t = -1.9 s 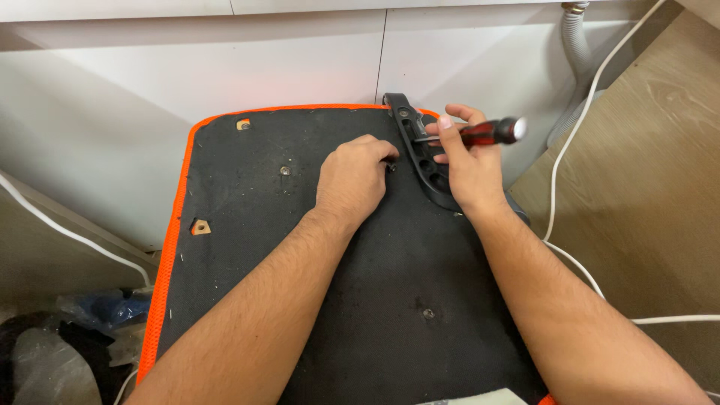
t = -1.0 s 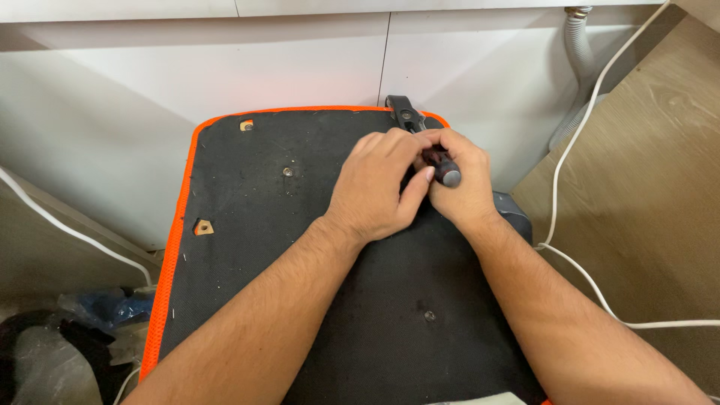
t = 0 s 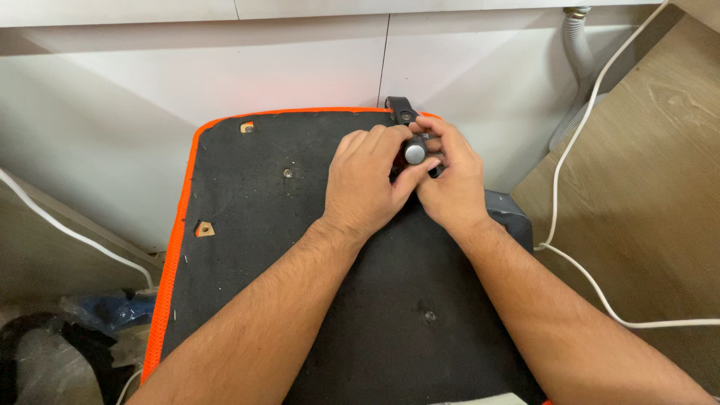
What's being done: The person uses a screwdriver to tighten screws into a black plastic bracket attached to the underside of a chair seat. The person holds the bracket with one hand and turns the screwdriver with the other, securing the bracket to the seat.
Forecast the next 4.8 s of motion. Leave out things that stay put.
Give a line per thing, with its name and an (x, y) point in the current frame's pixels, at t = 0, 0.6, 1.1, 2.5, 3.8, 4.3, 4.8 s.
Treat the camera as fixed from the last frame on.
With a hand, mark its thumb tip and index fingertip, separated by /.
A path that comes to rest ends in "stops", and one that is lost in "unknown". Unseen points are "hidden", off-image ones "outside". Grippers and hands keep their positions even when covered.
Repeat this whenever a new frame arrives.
red and black screwdriver: (413, 152) (406, 152) (408, 159) (399, 159) (404, 166) stops
left hand: (434, 164)/(412, 136) (423, 159)/(405, 126) (430, 164)/(404, 147) (427, 162)/(398, 140) (424, 168)/(401, 149) (426, 165)/(399, 146) (424, 166)/(406, 146)
right hand: (420, 160)/(420, 122) (422, 152)/(412, 124) (425, 159)/(414, 126) (417, 159)/(404, 131) (420, 165)/(413, 132) (415, 157)/(411, 128) (413, 160)/(403, 134)

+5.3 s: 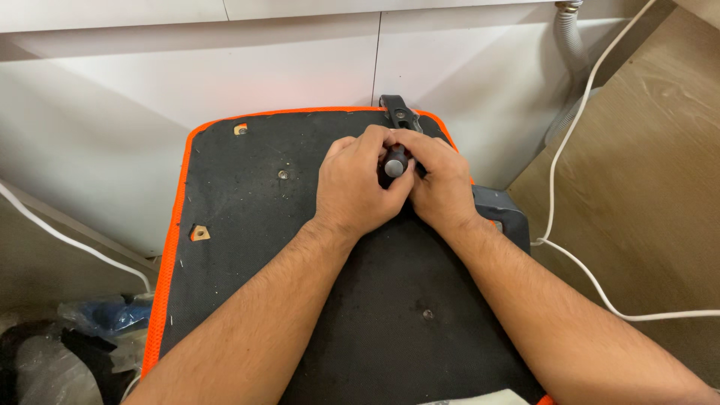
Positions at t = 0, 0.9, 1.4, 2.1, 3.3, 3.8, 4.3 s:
red and black screwdriver: (395, 163) (400, 155) (447, 133) (469, 121) (451, 131) (451, 131) (470, 137)
left hand: (409, 162)/(393, 151) (416, 160)/(398, 138) (418, 174)/(399, 127) (404, 185)/(406, 156) (377, 180)/(377, 168) (388, 177)/(383, 168) (386, 173)/(381, 168)
right hand: (399, 160)/(392, 135) (408, 156)/(398, 128) (427, 130)/(441, 118) (473, 118)/(496, 107) (437, 127)/(451, 114) (437, 128)/(450, 114) (480, 124)/(481, 125)

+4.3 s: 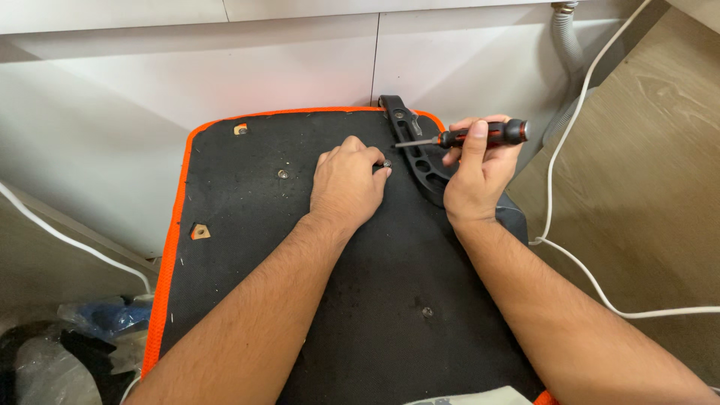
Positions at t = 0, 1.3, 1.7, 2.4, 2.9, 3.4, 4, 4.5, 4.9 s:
red and black screwdriver: (470, 136) (468, 119) (455, 111) (451, 108) (447, 97) (445, 92) (441, 92) (445, 98) (449, 105)
right hand: (480, 123)/(482, 124) (454, 115)/(486, 91) (423, 121)/(442, 105) (412, 129)/(417, 118) (402, 133)/(405, 134) (400, 134)/(404, 136) (402, 136)/(401, 142) (404, 138)/(403, 140) (402, 139)/(398, 137)

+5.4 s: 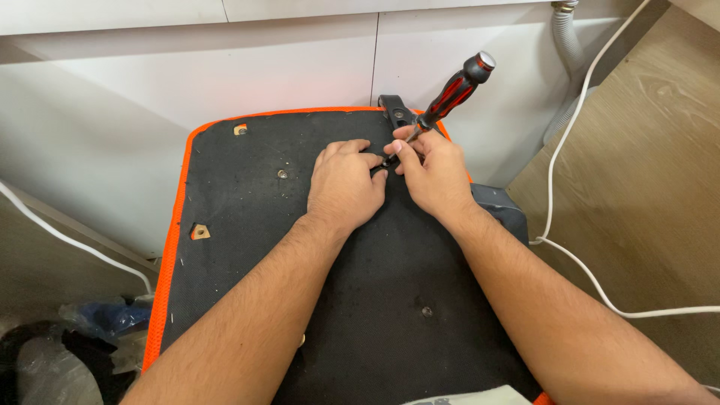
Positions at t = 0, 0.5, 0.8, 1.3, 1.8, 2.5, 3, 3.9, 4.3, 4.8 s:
red and black screwdriver: (444, 102) (447, 111) (440, 103) (441, 108) (440, 126) (440, 117) (440, 125) (437, 114) (438, 131) (436, 149)
right hand: (396, 143)/(398, 139) (397, 142)/(395, 139) (392, 139)/(394, 148) (393, 143)/(390, 151) (389, 148)/(391, 154) (392, 144)/(394, 153) (391, 148)/(392, 155) (387, 143)/(394, 157) (393, 150)/(395, 154) (388, 143)/(396, 145)

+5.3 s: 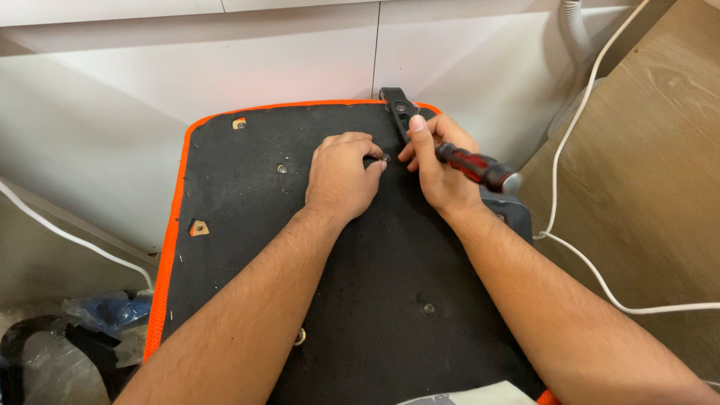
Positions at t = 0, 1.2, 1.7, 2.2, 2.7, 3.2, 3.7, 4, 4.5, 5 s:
red and black screwdriver: (462, 161) (462, 133) (456, 126) (452, 110) (435, 94) (428, 91) (419, 91) (421, 90) (426, 88) (422, 80)
left hand: (382, 165)/(380, 158) (382, 167)/(385, 151) (382, 166)/(385, 151) (382, 170)/(377, 134) (382, 172)/(376, 131) (384, 172)/(378, 136) stops
right hand: (415, 122)/(413, 142) (400, 122)/(408, 151) (397, 120)/(407, 152) (396, 111)/(407, 141) (384, 132)/(402, 140) (388, 134)/(400, 138) (390, 142)/(392, 142) (385, 138)/(395, 142) (389, 136)/(397, 143) (385, 133)/(402, 144)

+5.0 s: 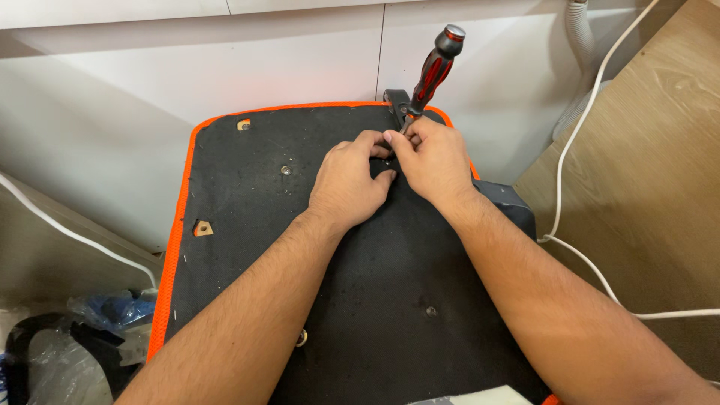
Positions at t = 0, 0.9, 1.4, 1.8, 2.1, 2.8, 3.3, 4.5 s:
red and black screwdriver: (428, 83) (427, 82) (411, 86) (410, 95) (428, 96) (456, 111) (440, 153) (436, 159)
left hand: (390, 175)/(385, 142) (390, 173)/(383, 139) (390, 173)/(382, 135) (388, 176)/(381, 127) (391, 174)/(381, 123) (392, 172)/(388, 152) (390, 177)/(383, 151) (395, 167)/(375, 158)
right hand: (391, 136)/(407, 147) (390, 140)/(402, 150) (388, 142)/(401, 150) (388, 145)/(400, 152) (388, 137)/(396, 151) (403, 127)/(405, 144) (411, 125)/(406, 133) (416, 120)/(410, 134)

